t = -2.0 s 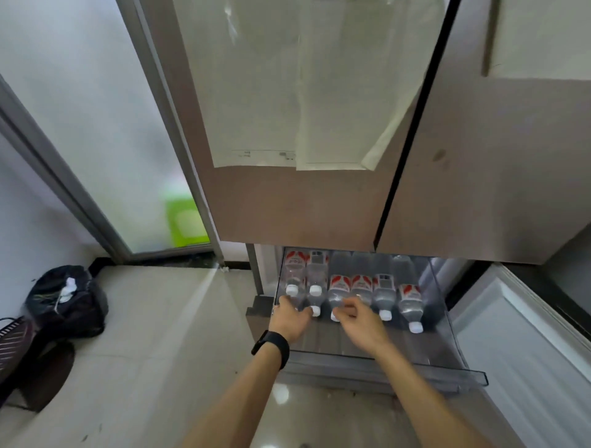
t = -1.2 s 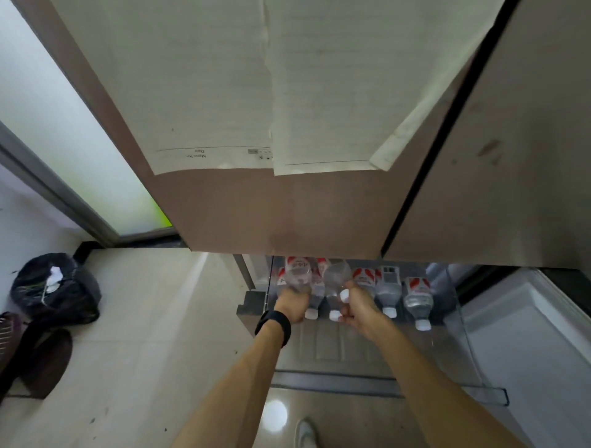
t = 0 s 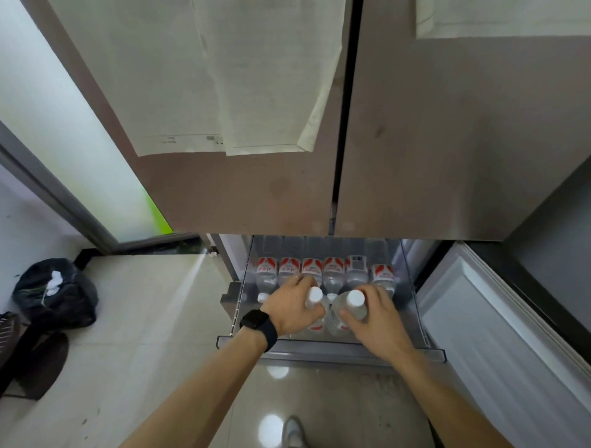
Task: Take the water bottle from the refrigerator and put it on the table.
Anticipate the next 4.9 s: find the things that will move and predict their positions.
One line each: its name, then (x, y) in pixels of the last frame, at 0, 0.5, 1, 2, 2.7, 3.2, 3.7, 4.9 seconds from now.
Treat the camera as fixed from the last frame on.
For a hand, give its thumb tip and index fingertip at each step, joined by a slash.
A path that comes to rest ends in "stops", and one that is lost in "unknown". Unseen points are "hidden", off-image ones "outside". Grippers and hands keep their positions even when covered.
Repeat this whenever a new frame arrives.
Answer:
clear water bottle with red label: (316, 311) (314, 304) (302, 289) hidden hidden hidden hidden hidden
clear water bottle with red label: (345, 312) (343, 301) (355, 309) outside hidden hidden hidden hidden
left hand: (322, 308)/(317, 290) (325, 318)/(319, 297) (318, 302)/(307, 268) outside unknown
right hand: (339, 308)/(353, 292) (324, 320)/(337, 289) (340, 316)/(351, 301) outside unknown

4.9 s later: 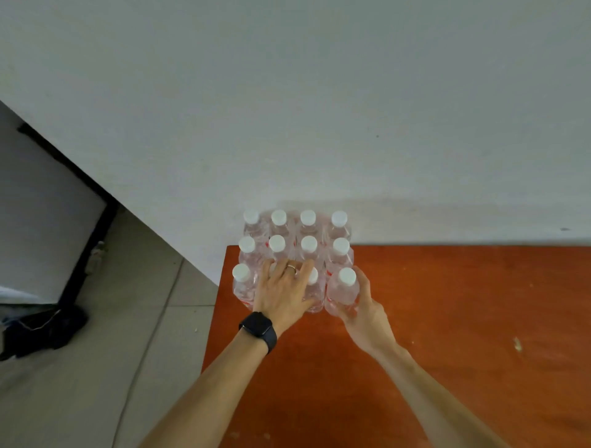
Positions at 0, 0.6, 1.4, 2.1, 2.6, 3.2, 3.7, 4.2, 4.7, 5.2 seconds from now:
clear water bottle with red label: (314, 290) (313, 290) (313, 289) (305, 275) stops
left hand: (316, 297)/(306, 264) (320, 298)/(301, 264) (322, 291)/(311, 252) outside unknown
right hand: (331, 301)/(354, 266) (336, 301)/(344, 265) (330, 307)/(367, 272) outside unknown

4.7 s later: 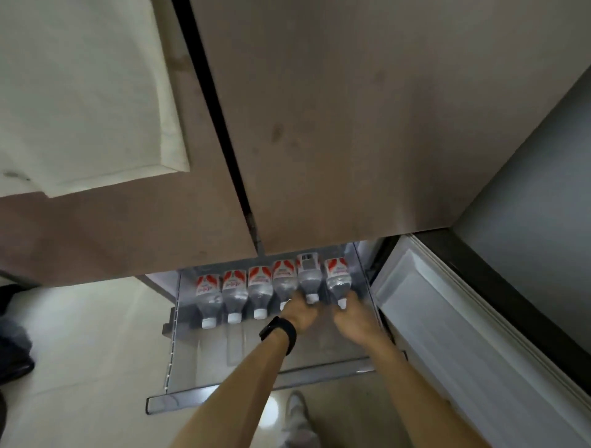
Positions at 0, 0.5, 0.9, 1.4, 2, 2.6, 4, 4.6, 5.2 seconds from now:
clear water bottle with red label: (309, 275) (309, 278) (309, 278) (304, 315) (307, 315) (303, 316) hidden hidden hidden
clear water bottle with red label: (338, 276) (335, 280) (340, 279) (346, 313) (348, 303) (348, 304) hidden hidden hidden
left hand: (324, 301)/(311, 289) (325, 297)/(317, 291) (317, 307)/(309, 308) (304, 297)/(286, 308) (324, 318)/(311, 308) (320, 329)/(301, 303) unknown
right hand: (334, 306)/(340, 296) (332, 307)/(333, 306) (337, 294)/(340, 311) (352, 302)/(361, 284) (336, 309)/(352, 285) (334, 316)/(348, 292) unknown

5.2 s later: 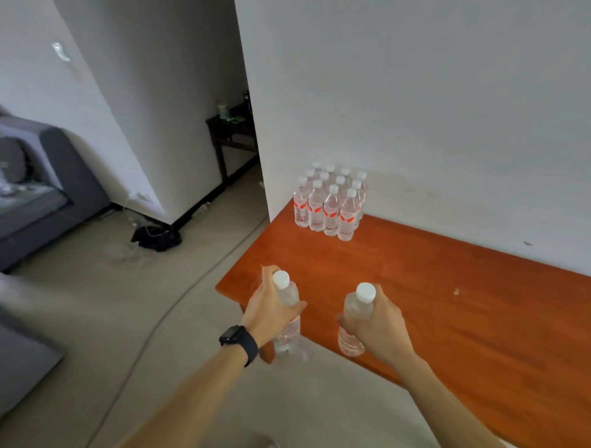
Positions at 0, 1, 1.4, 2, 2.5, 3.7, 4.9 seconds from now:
clear water bottle with red label: (286, 311) (279, 180) (279, 183) (287, 185) (289, 184) (288, 184) (287, 200)
clear water bottle with red label: (356, 320) (296, 193) (297, 191) (303, 195) (303, 190) (303, 191) (302, 205)
left hand: (307, 303)/(283, 272) (295, 210)/(290, 190) (292, 214)/(294, 198) (297, 214)/(295, 202) (298, 213)/(295, 199) (301, 212)/(298, 197) (372, 297)/(385, 287)
right hand: (336, 318)/(358, 294) (295, 212)/(309, 203) (294, 215)/(313, 201) (300, 216)/(320, 209) (299, 210)/(319, 203) (300, 212)/(318, 204) (387, 326)/(397, 318)

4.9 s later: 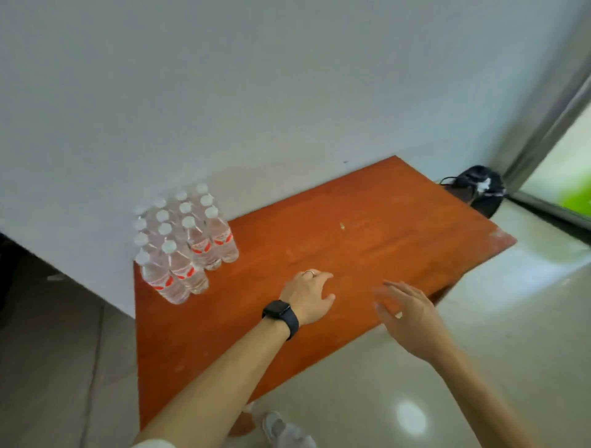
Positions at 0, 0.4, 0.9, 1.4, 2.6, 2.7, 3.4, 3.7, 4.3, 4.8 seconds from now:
left hand: (334, 290)/(330, 271) outside outside outside outside outside outside outside outside outside
right hand: (375, 302)/(371, 288) outside outside unknown

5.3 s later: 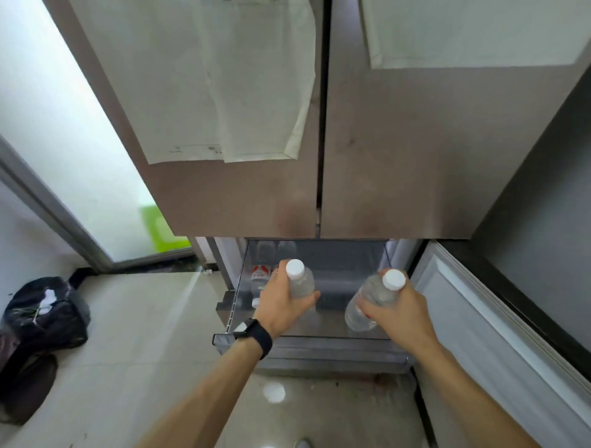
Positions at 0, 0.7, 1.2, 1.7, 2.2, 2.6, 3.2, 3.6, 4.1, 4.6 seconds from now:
clear water bottle with red label: (301, 287) outside hidden hidden hidden hidden hidden hidden hidden hidden
clear water bottle with red label: (373, 301) outside hidden hidden hidden hidden hidden hidden hidden hidden
left hand: (320, 293)/(300, 268) outside unknown
right hand: (358, 303)/(377, 275) outside unknown

